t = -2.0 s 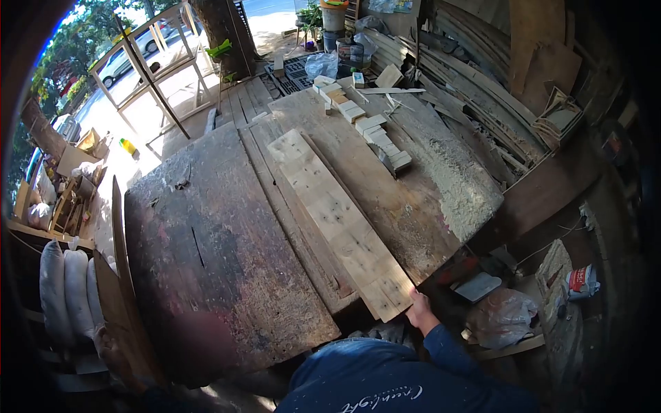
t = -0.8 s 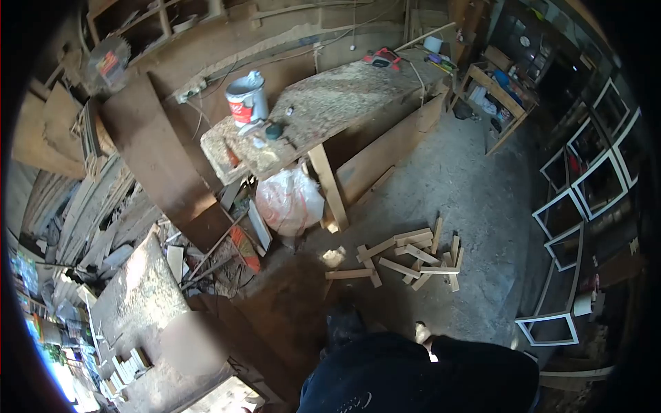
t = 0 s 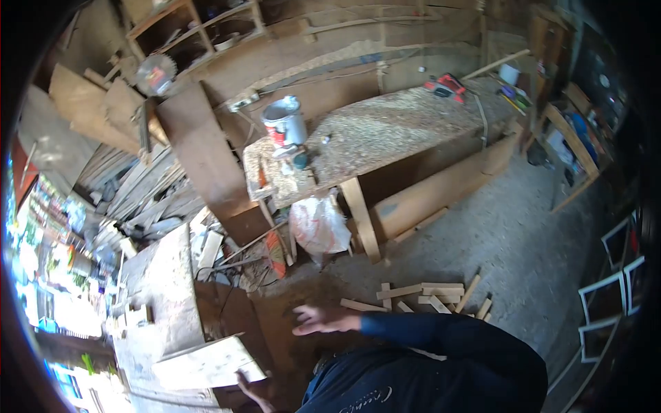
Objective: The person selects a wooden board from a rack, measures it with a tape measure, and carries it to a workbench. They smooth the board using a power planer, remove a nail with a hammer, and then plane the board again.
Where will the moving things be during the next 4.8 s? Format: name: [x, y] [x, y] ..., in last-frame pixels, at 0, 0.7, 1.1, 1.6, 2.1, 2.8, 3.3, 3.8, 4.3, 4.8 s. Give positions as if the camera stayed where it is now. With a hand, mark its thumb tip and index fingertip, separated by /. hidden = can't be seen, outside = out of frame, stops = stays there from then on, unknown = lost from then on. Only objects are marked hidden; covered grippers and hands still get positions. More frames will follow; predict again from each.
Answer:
pale wooden board: [207, 366] [301, 320] [392, 217] [404, 127] [391, 110] [443, 88] [458, 106] [484, 79] [494, 57] [480, 82]
red power planer: [446, 88] [446, 88] [446, 88] [446, 88] [446, 88] [465, 89] [491, 101] [490, 103] [490, 103] [496, 102]
left hand: [234, 375]/[241, 362] [253, 344]/[261, 328] [373, 223]/[377, 220] [387, 143]/[386, 155] [431, 144]/[427, 152] [482, 124]/[468, 121] [477, 139]/[472, 151] [495, 103]/[504, 104] [494, 67]/[498, 68] [491, 104]/[496, 103]
right hand: [301, 330]/[302, 313] [378, 294]/[367, 272] [491, 275]/[491, 264] [468, 173]/[471, 169] [464, 116]/[464, 113] [460, 81]/[463, 83] [491, 96]/[493, 97] [490, 97]/[488, 96] [490, 98]/[486, 96] [492, 92]/[494, 96]

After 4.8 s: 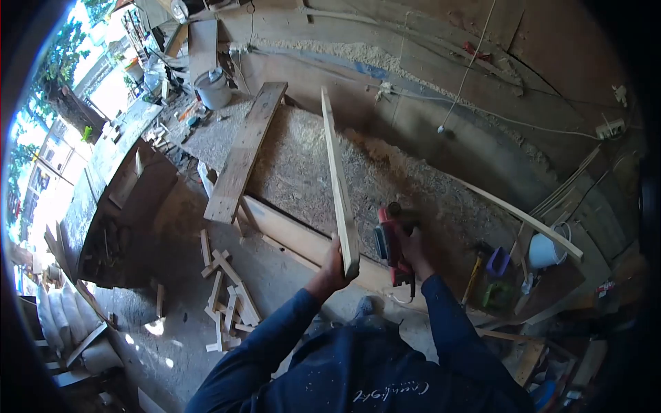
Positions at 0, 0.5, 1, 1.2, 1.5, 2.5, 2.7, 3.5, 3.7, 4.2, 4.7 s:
pale wooden board: [339, 184] [338, 190] [337, 182] [336, 177] [331, 155] [333, 172] [334, 155] [341, 179] [341, 182] [341, 188] [320, 153]
red power planer: [395, 244] [362, 308] [346, 292] [333, 232] [331, 187] [333, 225] [329, 182] [317, 81] [317, 80] [320, 98] [396, 198]
left hand: [333, 230]/[353, 239] [333, 247]/[352, 250] [338, 249]/[358, 255] [341, 252]/[356, 252] [335, 243]/[351, 247] [337, 249]/[355, 253] [334, 253]/[354, 259] [333, 252]/[351, 268] [333, 256]/[352, 268] [335, 254]/[352, 262] [317, 206]/[340, 213]
right hand: [398, 225]/[403, 234] [374, 314]/[381, 314] [347, 306]/[355, 303] [334, 227]/[341, 231] [330, 175]/[339, 186] [334, 227]/[344, 226] [328, 171]/[338, 179] [313, 57]/[317, 69] [312, 57]/[316, 69] [315, 73]/[320, 87] [398, 173]/[402, 185]

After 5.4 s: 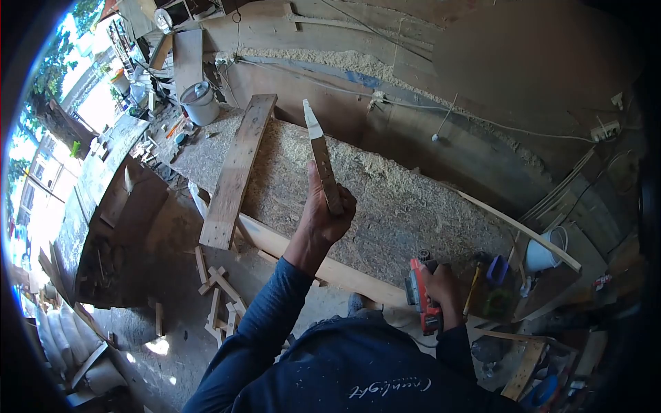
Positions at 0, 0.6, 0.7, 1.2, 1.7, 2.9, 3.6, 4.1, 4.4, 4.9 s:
pale wooden board: [320, 155] [326, 204] [329, 211] [325, 257] [327, 246] [288, 174] [320, 217] [330, 211] [323, 203] [317, 175]
red power planer: [424, 291] [417, 297] [410, 300] [339, 241] [314, 174] [409, 322] [398, 352] [355, 332] [350, 304] [329, 223]
left hand: [315, 169]/[333, 179] [332, 266]/[343, 282] [334, 273]/[349, 284] [327, 326]/[347, 333] [329, 330]/[350, 337] [298, 198]/[305, 214] [327, 265]/[340, 276] [337, 264]/[357, 265] [345, 267]/[364, 269] [342, 266]/[352, 259]
right hand: [425, 268]/[430, 284] [423, 277]/[423, 290] [420, 284]/[419, 299] [342, 224]/[346, 236] [313, 148]/[321, 166] [421, 305]/[421, 313] [404, 354]/[406, 351] [357, 349]/[373, 335] [354, 319]/[368, 306] [331, 221]/[342, 221]

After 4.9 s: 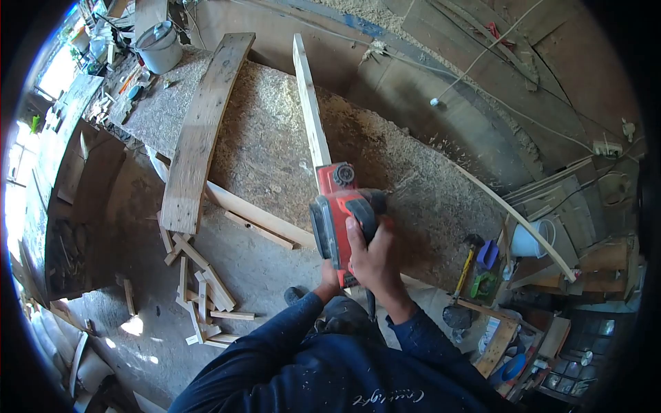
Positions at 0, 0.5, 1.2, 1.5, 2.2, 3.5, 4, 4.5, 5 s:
pale wooden board: [317, 142] [322, 176] [323, 162] [321, 159] [179, 129] [162, 127] stops
knotty brown board with nails: [200, 129] [200, 129] [200, 129] [200, 129] [200, 129] [265, 161] [299, 162] [316, 156] [312, 119]
red power planer: [344, 221] [315, 117] [296, 36] [299, 30] [421, 255] [419, 254] [431, 255] [430, 257] [426, 256]
left hand: [336, 251]/[347, 241] [326, 246]/[345, 250] [326, 251]/[345, 258] [326, 250]/[348, 254] [144, 196]/[153, 210] [250, 245]/[281, 232] [324, 258]/[318, 243] [334, 249]/[345, 235] [331, 212]/[351, 185]
right hand: [349, 221]/[359, 217] [318, 89]/[331, 104] [294, 7]/[300, 24] [299, 3]/[304, 17] [426, 228]/[428, 237] [414, 224]/[422, 236] [424, 235]/[430, 241] [423, 236]/[430, 242] [418, 234]/[427, 240]

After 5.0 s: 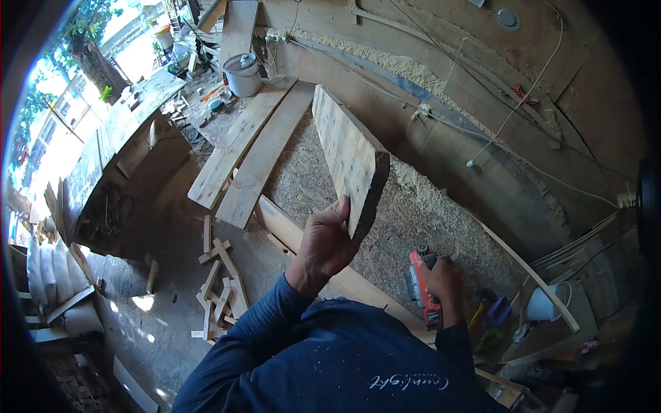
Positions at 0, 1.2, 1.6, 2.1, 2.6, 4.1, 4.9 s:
knotty brown board with nails: [350, 155] [332, 200] [335, 209] [330, 193] [323, 138] [330, 183] [313, 213]
red power planer: [428, 286] [416, 295] [367, 329] [348, 297] [330, 173] [422, 204] [428, 224]
left hand: [341, 200]/[359, 190] [335, 263]/[348, 276] [333, 262]/[350, 269] [347, 271]/[361, 270] [334, 264]/[352, 278] [332, 271]/[349, 285] [280, 315]/[289, 323]
right hand: [423, 264]/[431, 273] [422, 274]/[421, 289] [371, 344]/[379, 339] [346, 310]/[358, 303] [328, 155]/[339, 165] [432, 185]/[431, 199] [375, 186]/[375, 189]

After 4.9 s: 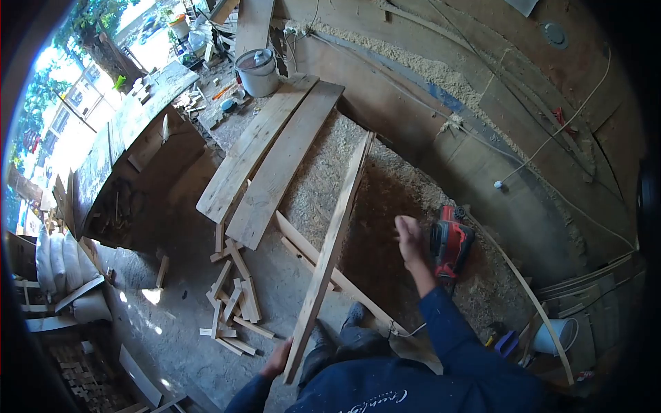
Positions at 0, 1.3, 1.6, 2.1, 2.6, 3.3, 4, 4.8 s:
knotty brown board with nails: [330, 248] [401, 274] [391, 280] [324, 326] [322, 356] [322, 360] [335, 351] [336, 347]
yellow-handled claw hammer: [491, 339] [491, 339] [491, 339] [480, 349] [427, 360] [369, 367] [324, 349] [383, 361]
left hand: [291, 342]/[299, 348] [376, 241]/[379, 228] [329, 293]/[326, 303] [286, 349]/[266, 344] [292, 358]/[290, 360] [298, 362]/[287, 365] [299, 361]/[289, 365] [309, 349]/[305, 359]
right hand: [401, 219]/[400, 219] [403, 287]/[415, 276] [430, 295]/[428, 295] [478, 345]/[489, 346] [430, 355]/[426, 354] [377, 356]/[372, 361] [327, 342]/[328, 347] [387, 353]/[385, 352]

